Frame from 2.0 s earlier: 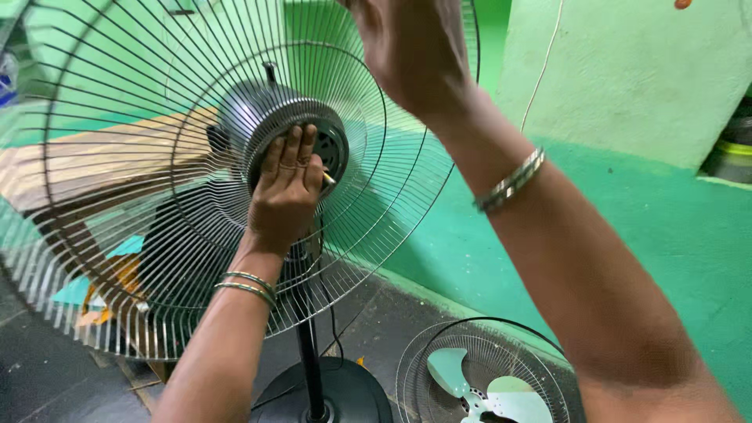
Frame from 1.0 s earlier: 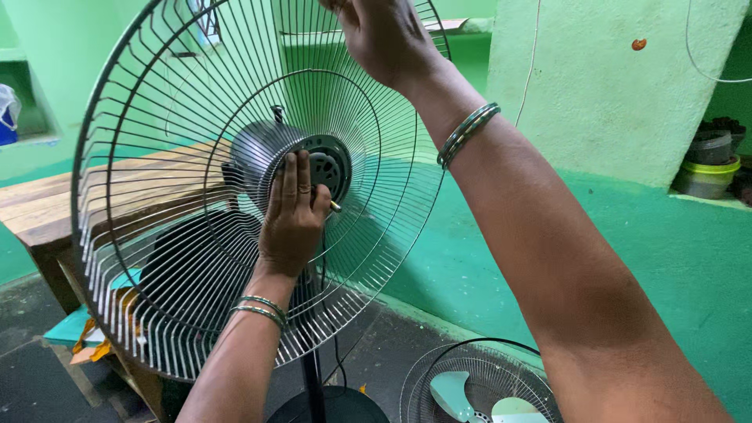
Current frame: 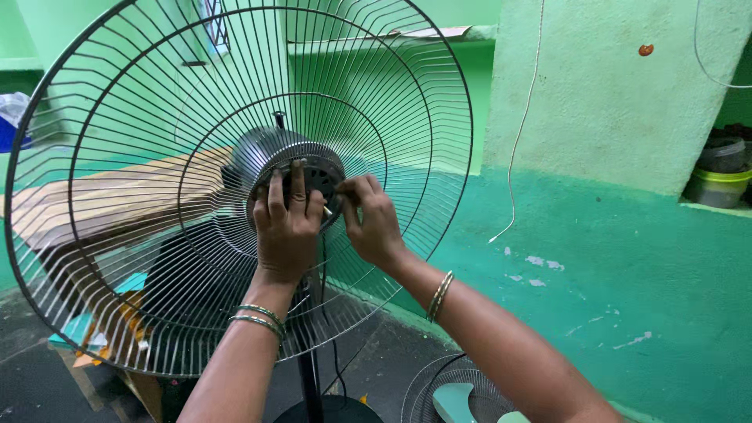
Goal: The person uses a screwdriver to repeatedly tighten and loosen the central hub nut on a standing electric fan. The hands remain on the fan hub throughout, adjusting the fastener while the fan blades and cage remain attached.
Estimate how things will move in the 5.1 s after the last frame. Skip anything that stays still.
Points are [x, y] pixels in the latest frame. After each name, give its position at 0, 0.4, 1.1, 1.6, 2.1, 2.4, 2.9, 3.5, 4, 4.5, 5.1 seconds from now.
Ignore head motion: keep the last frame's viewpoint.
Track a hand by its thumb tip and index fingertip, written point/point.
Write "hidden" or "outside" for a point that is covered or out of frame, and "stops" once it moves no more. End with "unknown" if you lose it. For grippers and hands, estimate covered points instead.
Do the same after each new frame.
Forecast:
round wire fan rear guard: [270, 182] [271, 166] [273, 159] stops
left hand: [318, 200]/[309, 194] [319, 186]/[311, 174] [318, 183]/[313, 168] [318, 181]/[318, 163] [320, 182]/[314, 162] [318, 181]/[309, 165] [314, 176]/[301, 163] [330, 184]/[297, 143] [332, 186]/[293, 136] [336, 184]/[290, 131] [325, 172]/[286, 138]
right hand: [342, 199]/[342, 188] [339, 169]/[335, 157] [330, 148]/[331, 137] [329, 142]/[321, 127] [331, 139]/[322, 124] [332, 142]/[320, 128] [331, 156]/[312, 125] [336, 160]/[323, 128] [339, 161]/[320, 130] [336, 162]/[319, 129] [334, 142]/[330, 125]

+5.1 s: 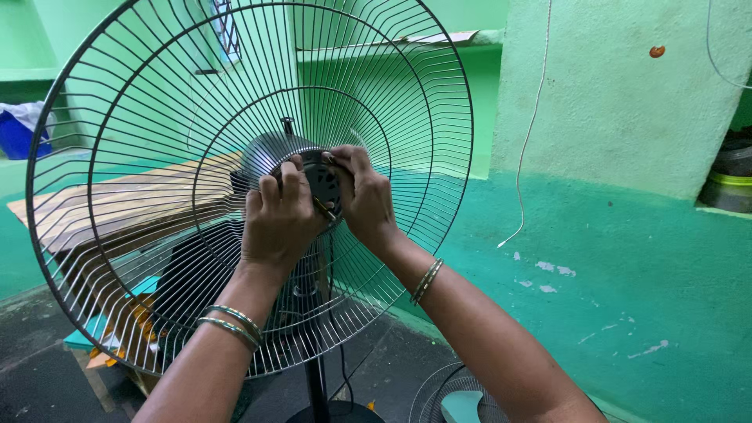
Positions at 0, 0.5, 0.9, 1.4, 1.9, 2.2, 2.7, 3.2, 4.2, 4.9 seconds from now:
left hand: [327, 195]/[289, 163] [328, 199]/[291, 162] [330, 200]/[292, 167] [326, 203]/[290, 171] [331, 206]/[294, 163] [333, 203]/[295, 166] [312, 190]/[295, 164] [318, 191]/[295, 160] [326, 200]/[294, 161] [324, 199]/[292, 161]
right hand: [335, 166]/[331, 150] [322, 164]/[321, 155] [321, 163]/[322, 154] [311, 158]/[324, 166] [313, 158]/[321, 159] [313, 164]/[314, 157] [311, 168]/[312, 159] [318, 160]/[321, 154] [317, 159]/[324, 158] [307, 157]/[316, 160]

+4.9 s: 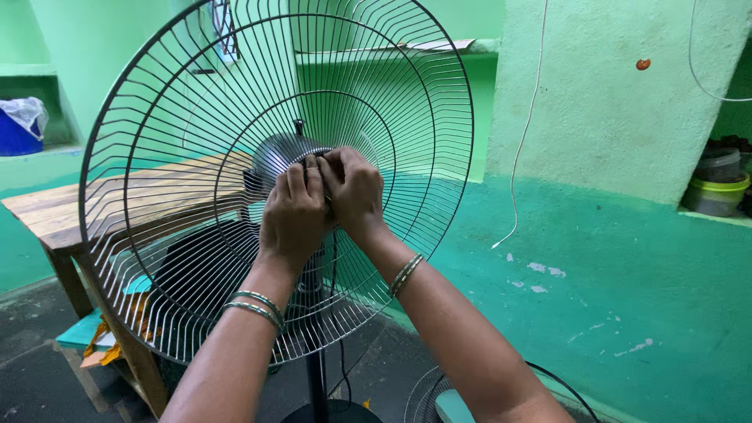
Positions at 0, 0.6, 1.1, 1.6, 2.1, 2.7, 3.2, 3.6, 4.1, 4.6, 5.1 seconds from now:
left hand: [335, 198]/[307, 161] [320, 190]/[306, 162] [316, 187]/[305, 160] [318, 187]/[305, 159] [321, 187]/[304, 158] [314, 188]/[302, 160] [318, 187]/[304, 160] [331, 192]/[304, 162] [319, 186]/[303, 160] [329, 197]/[305, 161] [341, 212]/[306, 158]
right hand: [321, 157]/[329, 160] [323, 159]/[323, 154] [326, 163]/[329, 157] [324, 160]/[330, 159] [325, 164]/[324, 160] [326, 166]/[331, 155] [328, 159]/[338, 149] [329, 159]/[334, 159] [324, 163]/[328, 158] [336, 158]/[341, 159] [364, 229]/[361, 233]

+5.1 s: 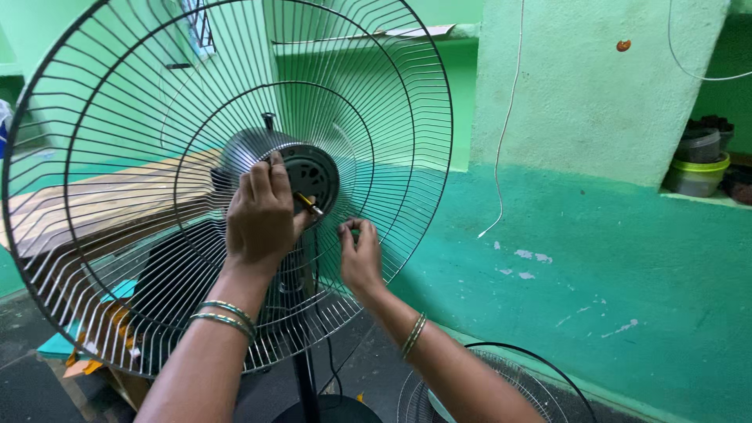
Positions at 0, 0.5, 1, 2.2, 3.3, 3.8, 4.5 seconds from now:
round wire fan rear guard: [261, 179] [272, 176] [277, 179] [276, 178] [270, 180] stops
small metal screw: [342, 227] [331, 239] [338, 241] [337, 218] [301, 159] [290, 155] hidden
left hand: [315, 210]/[272, 155] [316, 207]/[272, 155] [314, 204]/[268, 158] [311, 198]/[275, 154] [280, 179]/[268, 151] [277, 183]/[264, 153] [279, 185]/[266, 159]
right hand: [342, 225]/[339, 229] [335, 241]/[332, 241] [340, 243]/[340, 243] [339, 222]/[338, 221] [301, 164]/[306, 160] stops

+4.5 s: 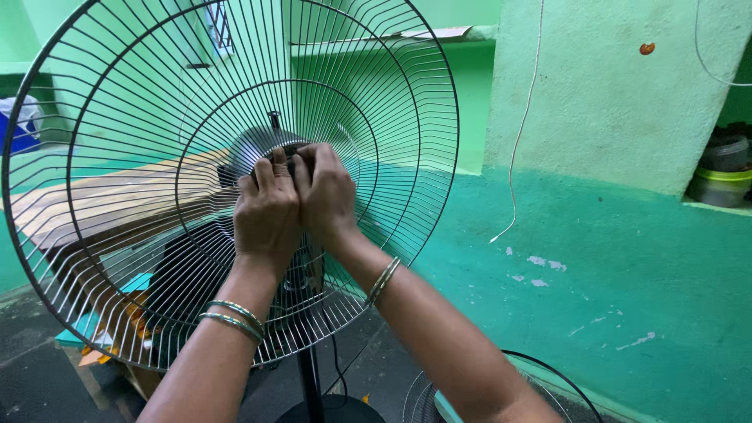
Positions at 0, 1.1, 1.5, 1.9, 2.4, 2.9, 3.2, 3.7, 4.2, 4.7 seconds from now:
round wire fan rear guard: [268, 177] [277, 181] [286, 182] [276, 181] [276, 180] [275, 181] [274, 179] [276, 178] [276, 186] [271, 179]
left hand: [282, 180]/[269, 154] [280, 185]/[277, 157] [297, 211]/[295, 145] [300, 211]/[293, 139] [305, 231]/[286, 136] [270, 197]/[296, 133] [295, 214]/[290, 135] [273, 201]/[289, 133] [288, 170]/[278, 129] [303, 177]/[274, 126]
right hand: [299, 159]/[305, 159] [306, 191]/[313, 164] [304, 193]/[305, 175] [304, 193]/[306, 171] [301, 194]/[309, 171] [296, 194]/[305, 181] [295, 191]/[304, 180] [294, 194]/[305, 180] [296, 194]/[306, 179] [299, 189]/[314, 165]

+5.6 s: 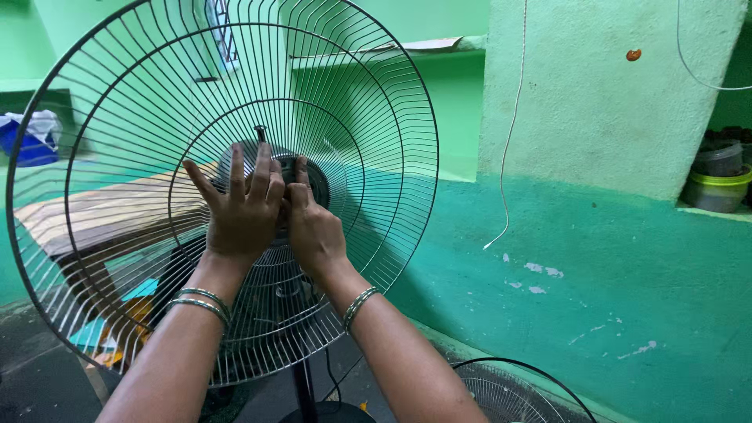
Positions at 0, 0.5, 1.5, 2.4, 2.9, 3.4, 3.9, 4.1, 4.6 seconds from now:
left hand: [283, 188]/[272, 168] [279, 184]/[265, 169] [282, 199]/[267, 165] [271, 190]/[257, 167] [283, 209]/[274, 166] [288, 205]/[271, 160] [281, 185]/[271, 166] [277, 187]/[268, 166] [294, 197]/[270, 164]
right hand: [291, 199]/[297, 183] [288, 200]/[301, 172] [291, 201]/[300, 179] [287, 203]/[304, 165] [291, 201]/[303, 174] [287, 199]/[306, 162] [288, 198]/[302, 164] [289, 201]/[303, 164] [295, 191]/[296, 179]

